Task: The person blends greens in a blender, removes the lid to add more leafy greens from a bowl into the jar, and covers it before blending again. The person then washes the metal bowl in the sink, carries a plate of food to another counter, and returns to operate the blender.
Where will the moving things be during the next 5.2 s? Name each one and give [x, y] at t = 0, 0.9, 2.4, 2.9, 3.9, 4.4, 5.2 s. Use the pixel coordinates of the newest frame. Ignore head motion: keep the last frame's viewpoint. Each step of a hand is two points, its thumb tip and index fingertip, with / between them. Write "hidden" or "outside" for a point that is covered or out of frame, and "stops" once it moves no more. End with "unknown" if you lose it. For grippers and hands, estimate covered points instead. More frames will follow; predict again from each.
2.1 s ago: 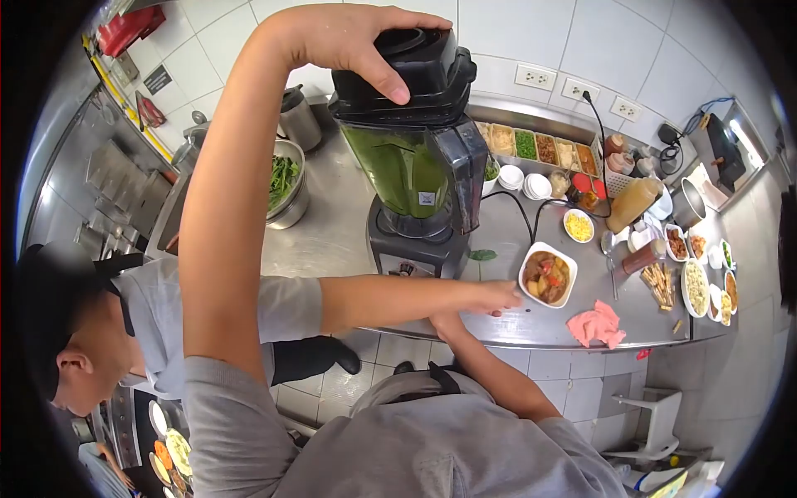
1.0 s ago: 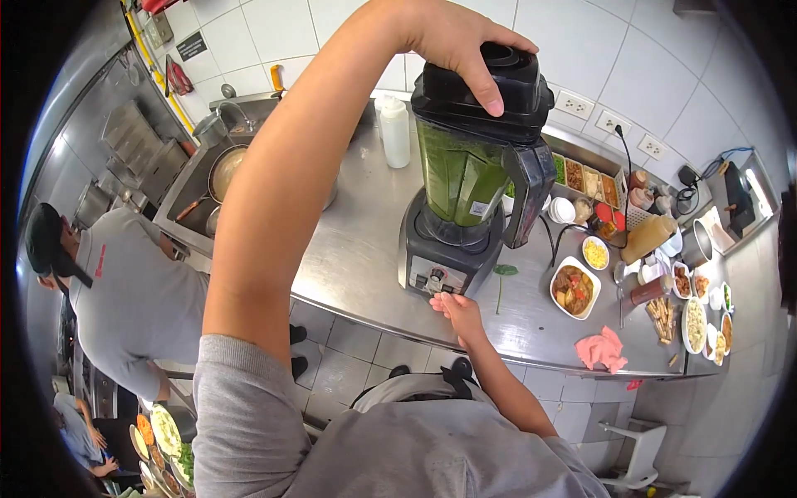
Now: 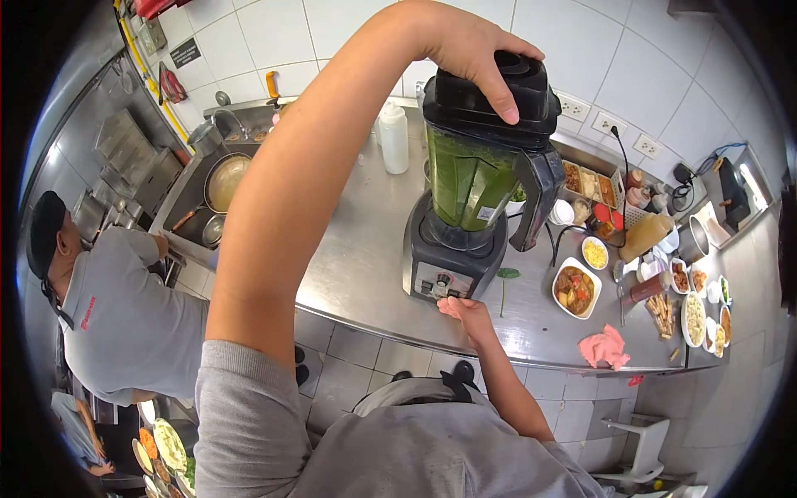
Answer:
black blender lid: [493, 95] [493, 95] [493, 95] [489, 70] [321, 212] [340, 243] [349, 246]
left hand: [513, 123]/[527, 55] [508, 114]/[536, 56] [450, 119]/[456, 30] [470, 81]/[464, 28] [283, 229]/[295, 191] [321, 258]/[315, 229] [319, 256]/[316, 228]
right hand: [451, 300]/[443, 302] [488, 303]/[482, 300] [599, 216]/[613, 176] [540, 109]/[549, 87] [335, 234]/[327, 188] [345, 243]/[355, 235] [276, 168]/[283, 136]

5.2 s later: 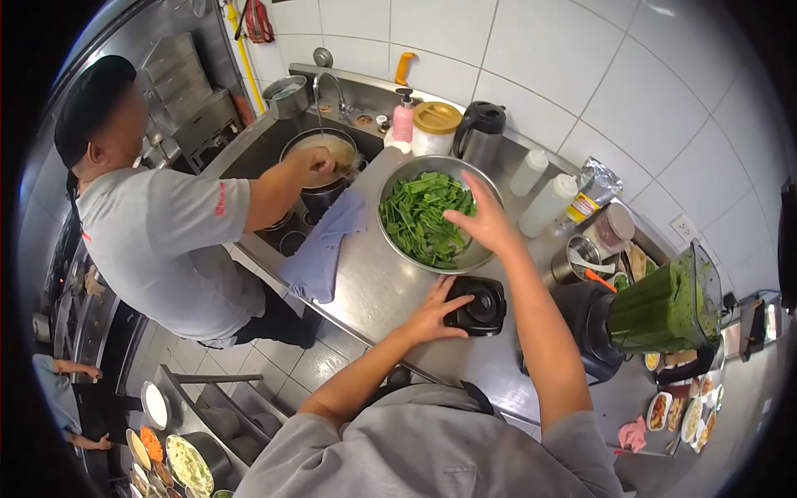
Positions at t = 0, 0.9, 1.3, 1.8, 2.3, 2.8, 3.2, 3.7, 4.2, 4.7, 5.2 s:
large steel mixing bowl: [441, 214] [445, 224] [447, 227] [441, 233] stops
bunch of leafy greens: [426, 218] [450, 223] [443, 232] [443, 217] [544, 180] [730, 252] [724, 295] [714, 291] [700, 300] stops
left hand: [464, 331]/[469, 299] [393, 227]/[377, 197] [388, 222]/[381, 199] [384, 212]/[376, 195] [447, 223]/[446, 186] [452, 266]/[464, 220] [449, 260]/[464, 222] [449, 258]/[461, 219] [443, 251]/[456, 212] [442, 215]/[450, 197] [409, 265]/[415, 222]
right hand: [450, 215]/[466, 172] [452, 220]/[448, 190] [438, 266]/[436, 217] [463, 221]/[470, 197] [544, 186]/[545, 160] [730, 246]/[733, 219] [728, 289]/[742, 259] [716, 306]/[729, 273] [718, 302]/[721, 273] [598, 298]/[588, 281] [439, 264]/[458, 205]

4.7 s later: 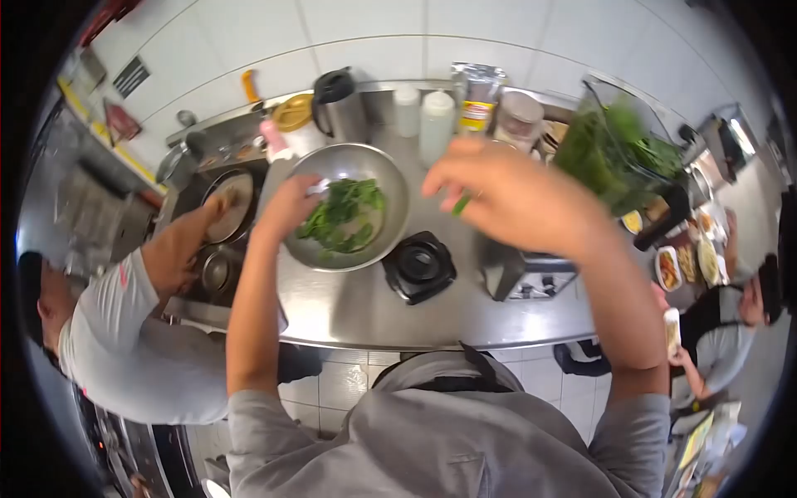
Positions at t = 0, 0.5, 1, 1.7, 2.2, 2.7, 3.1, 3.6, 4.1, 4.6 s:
bunch of leafy greens: [342, 214] [334, 218] [328, 247] [330, 245] [325, 232] [346, 227] [365, 227] [362, 222] [376, 162] [633, 27]
left hand: [317, 200]/[319, 179] [321, 260]/[306, 219] [313, 241]/[313, 198] [317, 234]/[322, 222] [308, 247]/[312, 213] [301, 252]/[299, 224] [348, 261]/[342, 242] [341, 224]/[344, 219] [330, 236]/[328, 231] [350, 240]/[346, 231]
right hand: [470, 199]/[442, 188] [347, 243]/[336, 180] [333, 216]/[330, 217] [345, 230]/[342, 217] [331, 247]/[331, 230] [345, 216]/[334, 199] [362, 233]/[352, 215] [350, 221]/[345, 207] [359, 166]/[357, 134] [626, 21]/outside

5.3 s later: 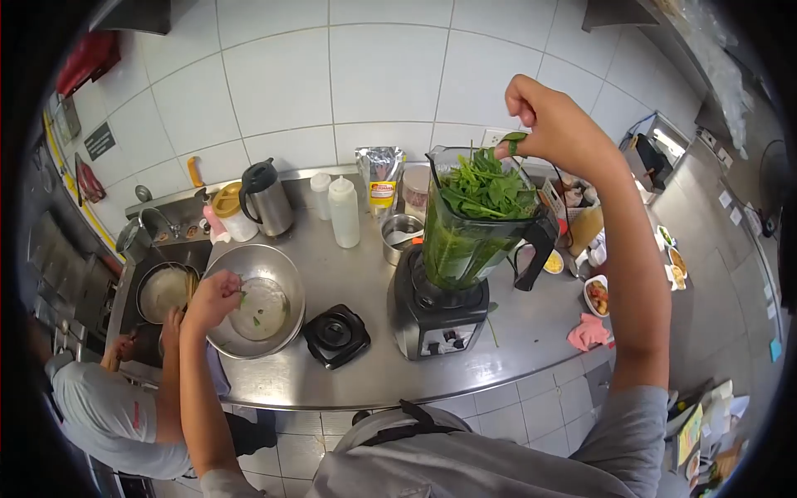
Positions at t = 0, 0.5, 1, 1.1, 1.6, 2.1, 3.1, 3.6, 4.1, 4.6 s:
large steel mixing bowl: [253, 300] [253, 300] [253, 300] [253, 300] [253, 300] [250, 300] [165, 287] [164, 290] [146, 300] [137, 310]
left hand: [238, 300]/[238, 290] [264, 275]/[258, 263] [493, 171]/[492, 164] [479, 176]/[473, 172] [229, 273]/[219, 251] [203, 320]/[205, 323] [176, 336]/[172, 342] [153, 323]/[153, 318] [114, 323]/[106, 310] [157, 331]/[161, 327]
right hand: [510, 143]/[526, 124] [528, 176]/[506, 178] [532, 152]/[530, 148] [535, 162]/[524, 162] [554, 173]/[554, 175] [411, 280]/[392, 234] [168, 279]/[159, 263] [175, 308]/[178, 304] [168, 286]/[173, 282] [148, 320]/[161, 306]

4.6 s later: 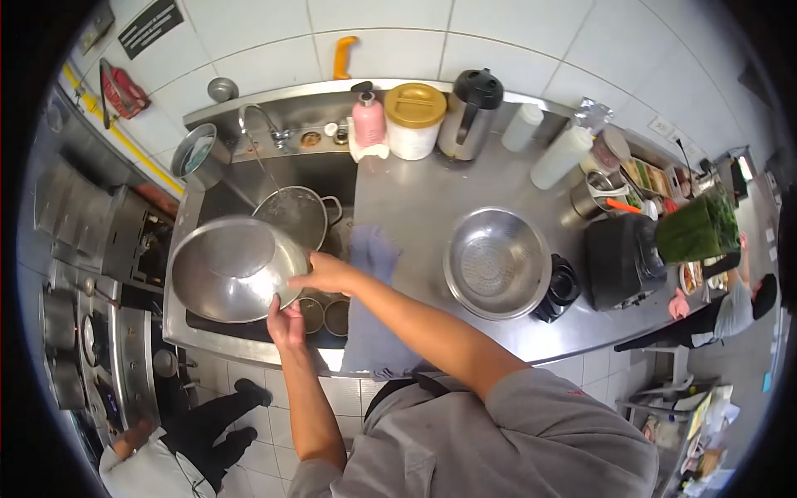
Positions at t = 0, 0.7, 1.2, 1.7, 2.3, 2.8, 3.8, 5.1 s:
black blender lid: [558, 286] [558, 286] [558, 286] [558, 286] [558, 286] [558, 286] [563, 298] [571, 320]
large steel mixing bowl: [239, 268] [368, 422] [468, 462] [522, 354] hidden hidden hidden hidden
left hand: [276, 292]/[279, 284] [303, 433]/[288, 413] [473, 450]/[468, 439] [503, 432]/[501, 427] [504, 427]/[496, 421] [491, 443]/[471, 445] [567, 333]/[555, 294] [573, 358]/[547, 336]
right hand: [290, 291]/[298, 258] [393, 333]/[378, 320] [505, 437]/[491, 424] [545, 356]/[545, 361] [519, 338]/[516, 338] [561, 407]/[542, 393] [578, 323]/[599, 273] [722, 231]/[720, 222]

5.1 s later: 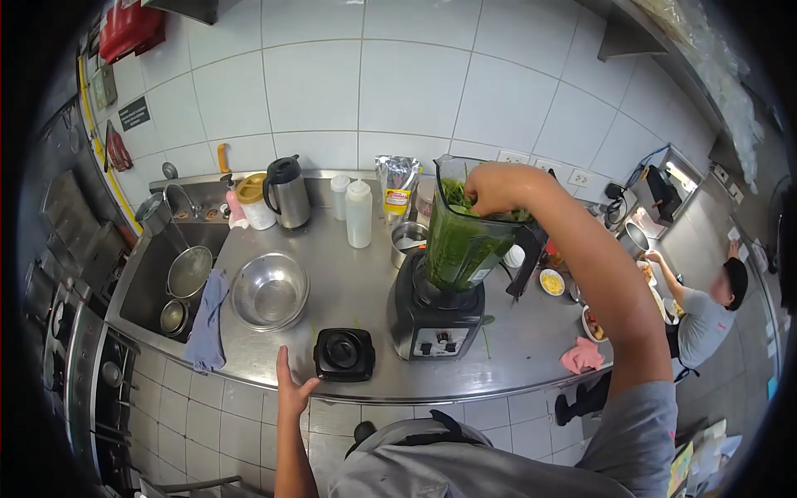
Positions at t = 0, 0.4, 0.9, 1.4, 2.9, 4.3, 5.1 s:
left hand: [321, 382]/[283, 348] [322, 378]/[286, 344] [341, 387]/[315, 339] [336, 380]/[316, 329] [283, 389]/[249, 347] [187, 308]/[191, 303] [194, 291]/[192, 283]
right hand: [479, 214]/[484, 207] [478, 152]/[472, 149] [493, 177]/[484, 174] [499, 204]/[486, 209] [437, 108]/[438, 117] [196, 288]/[198, 289] [185, 253]/[184, 265]

